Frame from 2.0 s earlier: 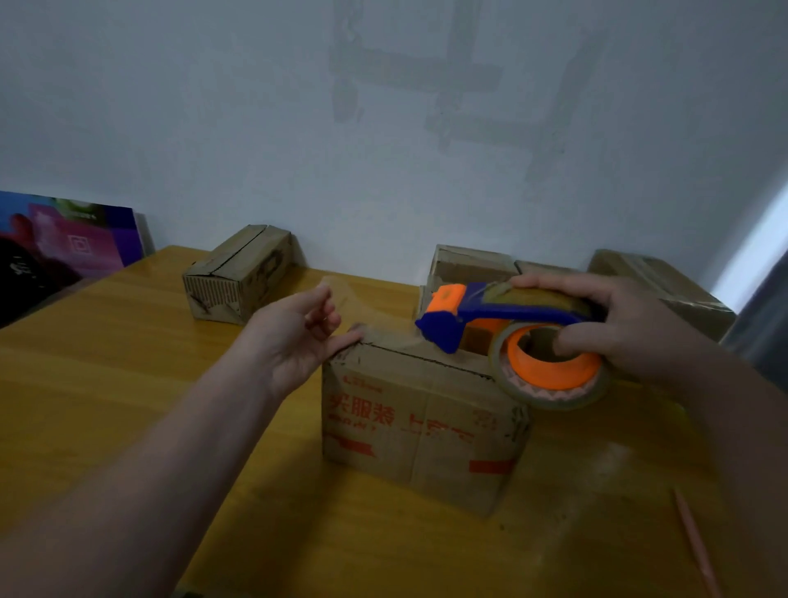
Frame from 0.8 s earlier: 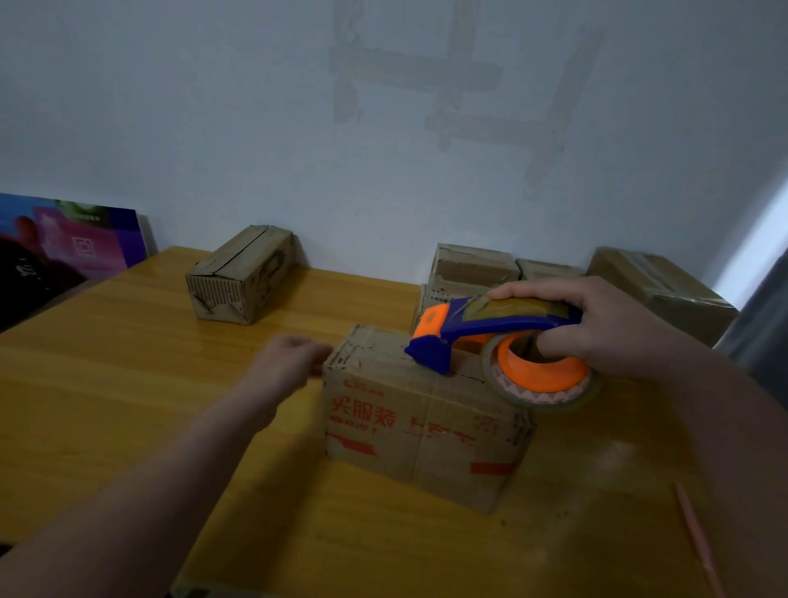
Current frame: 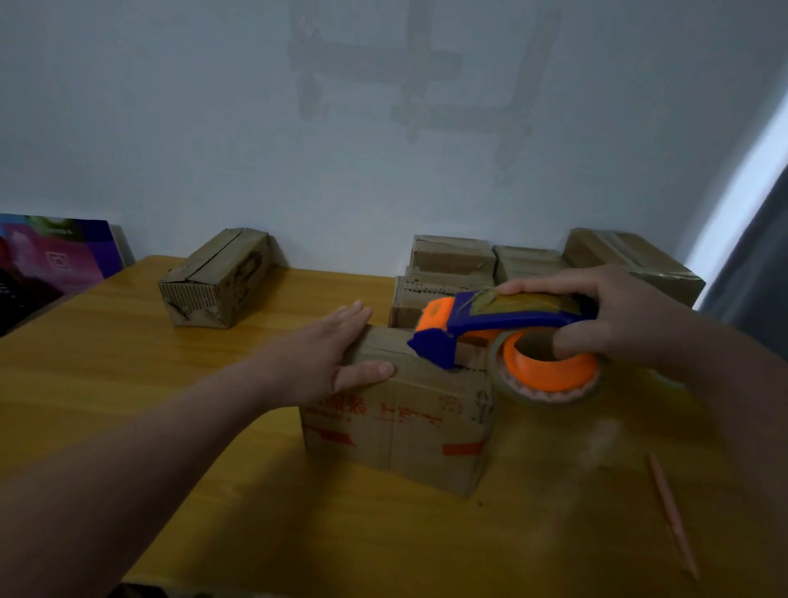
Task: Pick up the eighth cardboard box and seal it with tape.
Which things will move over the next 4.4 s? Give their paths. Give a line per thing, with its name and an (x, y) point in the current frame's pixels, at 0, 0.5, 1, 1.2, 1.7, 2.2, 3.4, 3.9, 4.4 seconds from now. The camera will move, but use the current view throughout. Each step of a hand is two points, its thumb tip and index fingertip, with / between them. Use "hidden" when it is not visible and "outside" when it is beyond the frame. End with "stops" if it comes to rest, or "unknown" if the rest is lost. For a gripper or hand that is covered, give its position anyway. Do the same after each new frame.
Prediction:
cardboard box with red print: (398, 411) (403, 404) (344, 386) (346, 387) (345, 387) (317, 371) (306, 369) stops
blue and orange tape dispenser: (511, 340) (519, 354) (427, 346) (467, 360) (487, 389) (438, 388) (444, 383) (467, 407) (443, 345)
left hand: (400, 371)/(374, 302) (456, 405)/(427, 316) (360, 384)/(380, 312) (361, 381)/(368, 302) (418, 413)/(423, 328) (365, 386)/(384, 327) (351, 379)/(383, 322) (345, 368)/(377, 319) (349, 369)/(366, 309)
right hand: (539, 345)/(486, 285) (547, 355)/(506, 304) (445, 339)/(424, 291) (481, 366)/(451, 308) (497, 402)/(485, 338) (446, 416)/(437, 345) (442, 365)/(418, 346) (454, 389)/(450, 366) (453, 371)/(453, 303)

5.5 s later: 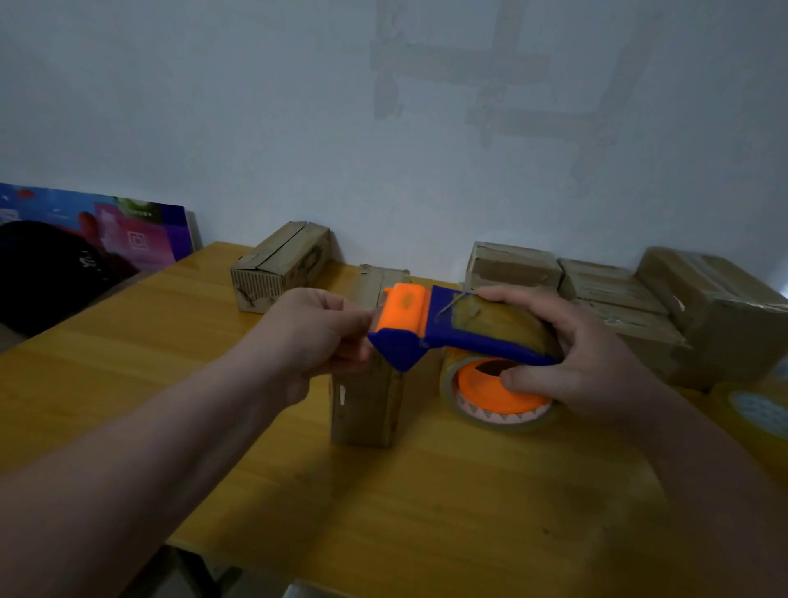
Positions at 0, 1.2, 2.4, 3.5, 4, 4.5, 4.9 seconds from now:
blue and orange tape dispenser: (473, 350) (483, 360) (472, 383) (494, 397) (453, 401) (455, 401) (443, 397)
left hand: (376, 312)/(377, 330) (318, 334)/(316, 354) (355, 371)/(327, 295) (376, 364)/(392, 303) (363, 357)/(390, 304) stops
right hand: (502, 386)/(476, 292) (505, 373)/(472, 309) (488, 401)/(470, 329) (511, 426)/(482, 339) (460, 402)/(426, 345) (448, 414)/(438, 400) (439, 380)/(411, 339)

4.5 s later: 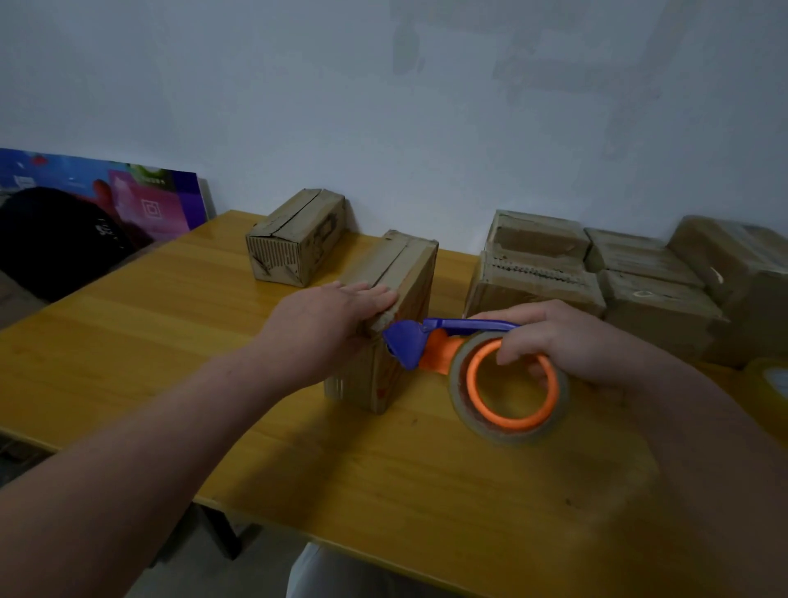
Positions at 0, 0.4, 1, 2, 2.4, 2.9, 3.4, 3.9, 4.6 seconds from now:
cardboard box with red print: (382, 321) (381, 319) (381, 319) (395, 336) (416, 348) (395, 364) (403, 370) stops
blue and orange tape dispenser: (480, 370) (473, 363) (505, 360) (541, 420) stops
left hand: (381, 322)/(412, 268) (381, 319)/(412, 266) (376, 319)/(412, 268) (446, 214)/(459, 221) (484, 258)/(467, 244) (435, 305)/(462, 267) (463, 302)/(464, 306) (449, 301)/(458, 310) (455, 297)/(468, 305)
right hand: (472, 383)/(461, 369) (466, 347)/(436, 306) (482, 340)/(500, 295) (450, 269)/(445, 215) (474, 281)/(463, 255) (463, 304)/(448, 297) (473, 302)/(446, 302) (461, 278)/(443, 293) (468, 253)/(482, 324)

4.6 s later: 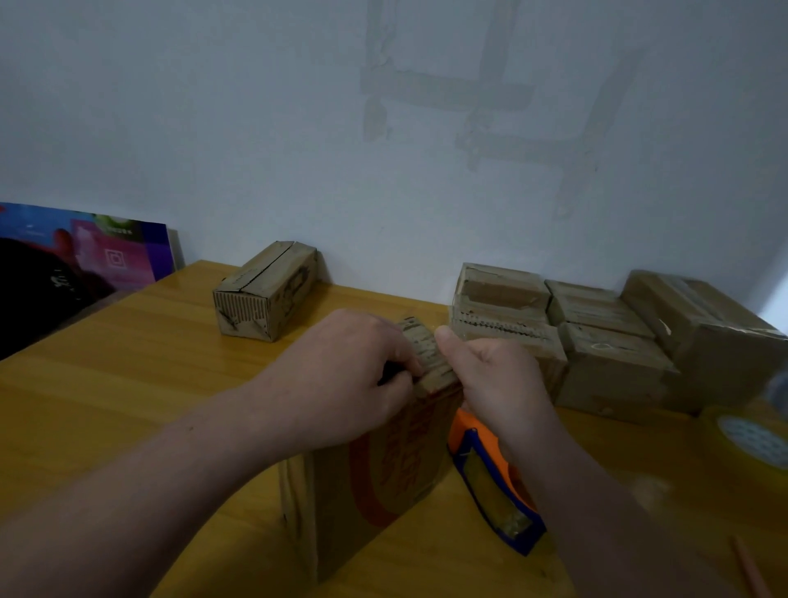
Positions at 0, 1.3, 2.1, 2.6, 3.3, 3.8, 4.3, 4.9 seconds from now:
cardboard box with red print: (368, 446) (368, 444) (364, 443) (374, 448) (377, 450) (355, 439) (362, 416) (371, 449)
blue and orange tape dispenser: (499, 483) (499, 483) (499, 483) (499, 483) (499, 483) (499, 483) (508, 491) (504, 431)
left hand: (418, 369)/(433, 373) (419, 344)/(443, 315) (414, 361)/(413, 363) (447, 398)/(418, 368) (440, 409)/(417, 352) (401, 389)/(406, 276) (289, 395)/(338, 302) (437, 425)/(448, 371)
right hand: (432, 321)/(448, 388) (420, 347)/(431, 286) (398, 445)/(398, 298) (420, 451)/(418, 301) (423, 460)/(419, 337) (469, 394)/(465, 353) (496, 473)/(488, 415) (507, 398)/(474, 364)

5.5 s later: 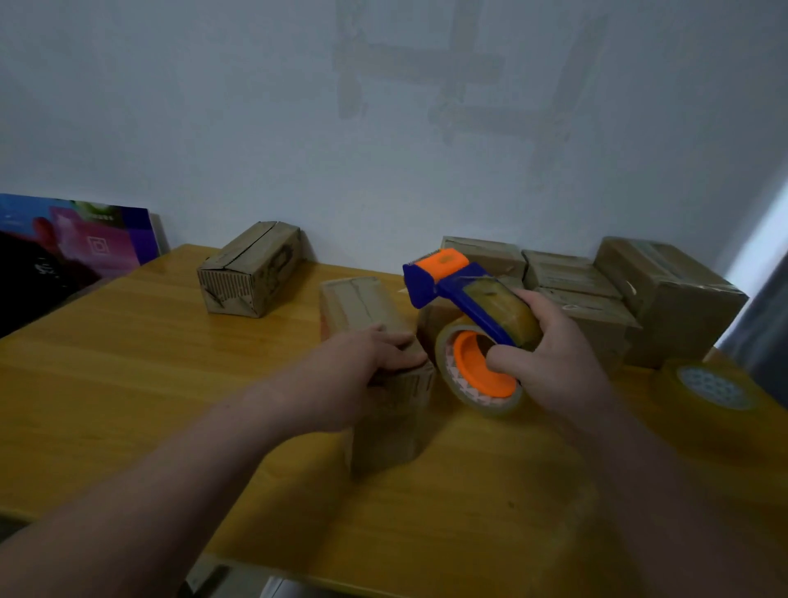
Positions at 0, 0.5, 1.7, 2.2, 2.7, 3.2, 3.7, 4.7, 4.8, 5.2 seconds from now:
cardboard box with red print: (374, 376) (370, 338) (370, 338) (370, 338) (370, 338) (370, 338) (375, 337) stops
blue and orange tape dispenser: (477, 325) (467, 319) (452, 319) (428, 318) (425, 330) (428, 332) (430, 333) (477, 356) (468, 357) (457, 361)
left hand: (381, 382)/(436, 339) (350, 304)/(369, 275) (324, 297)/(323, 315) (313, 306)/(314, 325) (328, 321)/(332, 344) (336, 345)/(331, 301) (365, 353)/(377, 288) (380, 346)/(402, 293) (379, 343)/(405, 291) (373, 344)/(399, 293)
right hand: (471, 357)/(490, 289) (476, 353)/(486, 284) (469, 320)/(439, 251) (449, 316)/(409, 261) (452, 337)/(423, 279) (453, 340)/(425, 279) (451, 343)/(425, 280) (490, 369)/(469, 309) (482, 371)/(463, 311) (471, 374)/(448, 310)

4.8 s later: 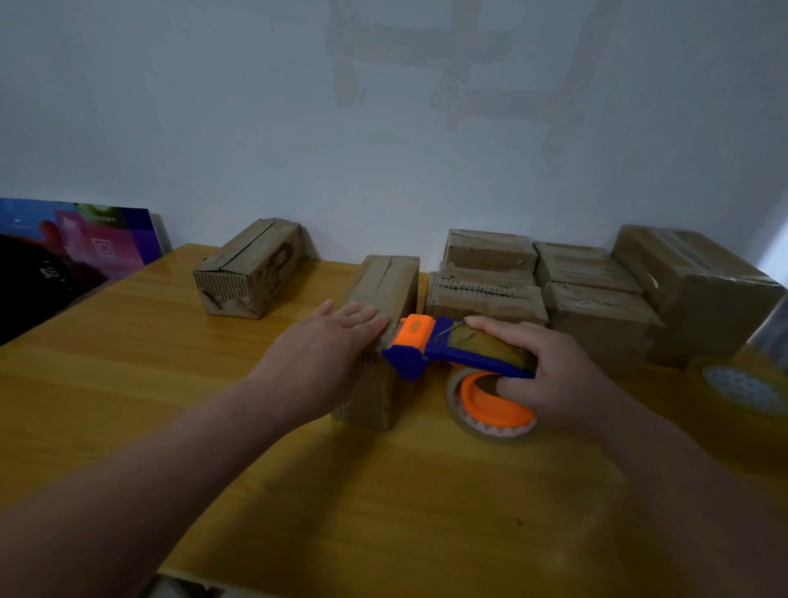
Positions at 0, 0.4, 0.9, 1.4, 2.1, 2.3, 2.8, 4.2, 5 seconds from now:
cardboard box with red print: (374, 340) (372, 338) (378, 342) (377, 340) (376, 341) (375, 342) (374, 342) (327, 386) (298, 419)
blue and orange tape dispenser: (468, 370) (456, 375) (524, 385) (468, 391) (455, 390) (455, 396) (476, 406) (467, 459) (467, 459)
left hand: (375, 350)/(401, 294) (369, 351)/(396, 296) (371, 350)/(400, 298) (365, 350)/(399, 301) (367, 343)/(398, 300) (360, 346)/(397, 300) (359, 347)/(385, 306) (339, 292)/(329, 285) (339, 353)/(365, 305)
right hand: (486, 380)/(463, 316) (474, 384)/(448, 314) (527, 399)/(493, 322) (467, 389)/(432, 332) (458, 367)/(453, 366) (456, 374)/(468, 373) (449, 382)/(468, 338) (387, 305)/(382, 278) (358, 308)/(347, 319)

